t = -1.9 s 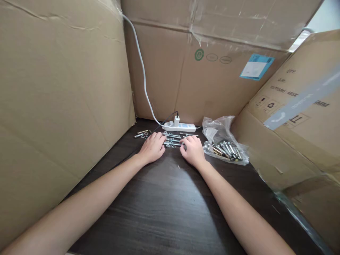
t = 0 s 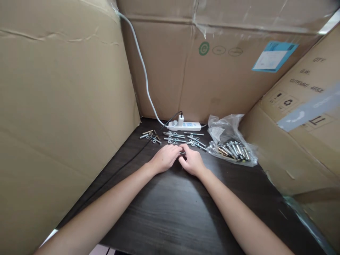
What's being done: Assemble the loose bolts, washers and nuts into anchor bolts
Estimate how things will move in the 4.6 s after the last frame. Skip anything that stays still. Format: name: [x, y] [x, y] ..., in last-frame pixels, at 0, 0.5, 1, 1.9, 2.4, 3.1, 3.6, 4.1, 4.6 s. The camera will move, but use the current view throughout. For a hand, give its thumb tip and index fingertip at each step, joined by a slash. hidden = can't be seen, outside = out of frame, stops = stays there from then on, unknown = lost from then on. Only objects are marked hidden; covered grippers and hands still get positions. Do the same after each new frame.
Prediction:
silver sleeved anchor bolt: [182, 152] [194, 154] [195, 156] [195, 160] stops
steel hex nut: [176, 148] [178, 149] [179, 147] [185, 166] stops
left hand: [179, 155]/[183, 153] [180, 151]/[182, 146] [175, 152]/[180, 148] [187, 169]/[188, 167] [188, 164]/[187, 165] [188, 159]/[185, 163] [187, 158]/[187, 161] [186, 158]/[186, 160] [187, 159]/[189, 158]
right hand: [181, 156]/[179, 149] [199, 158]/[195, 155] [200, 159]/[195, 156] [200, 162]/[195, 159] [200, 162]/[195, 159] stops

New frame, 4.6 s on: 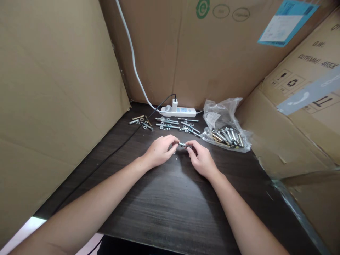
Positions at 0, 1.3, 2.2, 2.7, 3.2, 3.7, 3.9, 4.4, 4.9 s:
steel hex nut: [174, 153] [174, 153] [173, 152] [173, 151] [180, 147] stops
left hand: [177, 145]/[179, 145] [176, 145]/[178, 146] [179, 150]/[179, 149] [173, 153]/[173, 152] [179, 150]/[181, 147] [179, 150]/[182, 146] [179, 151]/[182, 146] [180, 149]/[179, 146] [180, 151]/[180, 149]

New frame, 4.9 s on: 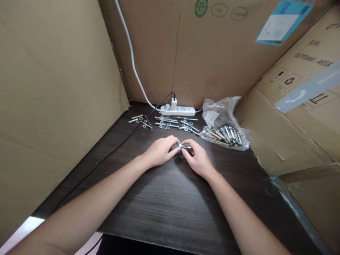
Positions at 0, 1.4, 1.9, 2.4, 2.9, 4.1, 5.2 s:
left hand: [180, 149]/[180, 147] [178, 152]/[184, 148] [181, 154]/[183, 151] [180, 151]/[178, 154] [181, 151]/[181, 151] [178, 153]/[183, 143] [182, 152]/[179, 156]
right hand: [184, 151]/[181, 146] [184, 153]/[185, 151] [183, 154]/[184, 153] stops

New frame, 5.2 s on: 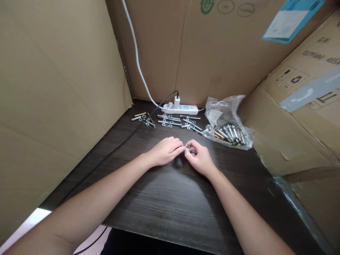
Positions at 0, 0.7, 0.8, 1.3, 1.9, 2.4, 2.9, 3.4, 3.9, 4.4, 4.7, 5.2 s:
silver sleeved anchor bolt: [190, 150] [189, 149] [190, 150] [190, 150] [189, 150] [189, 149] [190, 151] [189, 151] [191, 151] [184, 143] [189, 139] [236, 136]
steel hex nut: [185, 148] [184, 148] [185, 147] [185, 148] [184, 149] [184, 149] [185, 149] [183, 149] [186, 150] [179, 140] [185, 138] hidden
left hand: [184, 149]/[181, 153] [179, 150]/[185, 146] [183, 149]/[183, 149] [178, 150]/[187, 143] [181, 150]/[184, 144] [181, 148]/[182, 146] [183, 148]/[182, 150] [178, 150]/[184, 145] [187, 151]/[184, 152] [179, 143]/[178, 143] [181, 144]/[180, 142] [179, 153]/[181, 152]
right hand: [185, 152]/[186, 151] [186, 152]/[186, 151] [186, 152]/[186, 151] [187, 152]/[186, 150] [186, 153]/[186, 151] [186, 153]/[186, 150] [187, 153]/[186, 150] [187, 153]/[186, 150] [188, 152]/[188, 150] [187, 149]/[183, 145] [194, 143]/[191, 141] [233, 135]/[233, 134]

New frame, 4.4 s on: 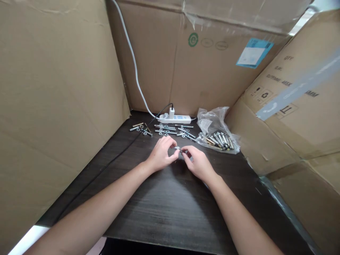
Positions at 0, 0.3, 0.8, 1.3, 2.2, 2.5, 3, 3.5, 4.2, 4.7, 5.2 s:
silver sleeved anchor bolt: [181, 150] [186, 147] [226, 142] [220, 141] hidden hidden hidden hidden hidden hidden hidden
long silver bolt: [191, 139] [191, 139] [191, 139] [191, 139] [191, 140] [192, 138] [193, 138] [189, 143] [185, 158] [189, 156] [189, 157]
silver expansion sleeve: [181, 135] [181, 135] [181, 135] [181, 135] [181, 136] [182, 136] [178, 141] [177, 139] [174, 157] stops
left hand: [177, 151]/[176, 150] [179, 152]/[178, 150] [177, 160]/[179, 159] [175, 158]/[176, 158] [180, 138]/[181, 135] [182, 137]/[180, 137] [178, 143]/[177, 142] [176, 140]/[175, 140] [174, 158]/[173, 158] [175, 158]/[176, 157] [176, 159]/[175, 158]
right hand: [184, 155]/[180, 152] [190, 150]/[187, 148] [224, 141]/[224, 140] [216, 141]/[215, 138] [196, 143]/[195, 143] [196, 142]/[196, 144] [198, 144]/[197, 145] [195, 145]/[194, 146] [192, 161]/[191, 161] [197, 158]/[196, 158] [197, 159]/[196, 159]

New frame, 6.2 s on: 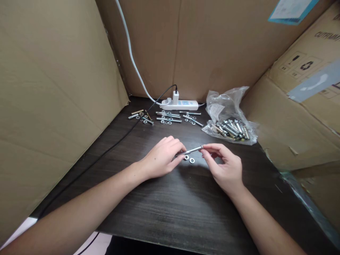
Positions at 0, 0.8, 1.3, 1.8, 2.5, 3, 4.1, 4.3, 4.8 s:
long silver bolt: [194, 149] [187, 153] [186, 157] [209, 146] [212, 145] [202, 158] [192, 166] [189, 169] [187, 167]
silver expansion sleeve: [184, 154] [184, 153] [186, 157] [212, 146] [215, 144] [206, 159] [193, 169] [189, 173] [186, 171]
small steel washer: [192, 161] [192, 161] [192, 161] [192, 161] [190, 157] [189, 154] [187, 155] [187, 156] [187, 158]
left hand: [184, 156]/[185, 155] [184, 156]/[186, 155] [187, 160]/[191, 159] [189, 161]/[194, 152] [192, 160]/[192, 160] [188, 154]/[187, 157] [182, 153]/[189, 156] [185, 151]/[189, 156] [188, 156]/[190, 158]
right hand: [203, 152]/[202, 147] [194, 159]/[189, 154] [192, 164]/[184, 152] [215, 147]/[203, 142] [223, 140]/[207, 144] [213, 162]/[196, 158] [190, 180]/[188, 164] [187, 184]/[183, 166] [186, 180]/[180, 167]

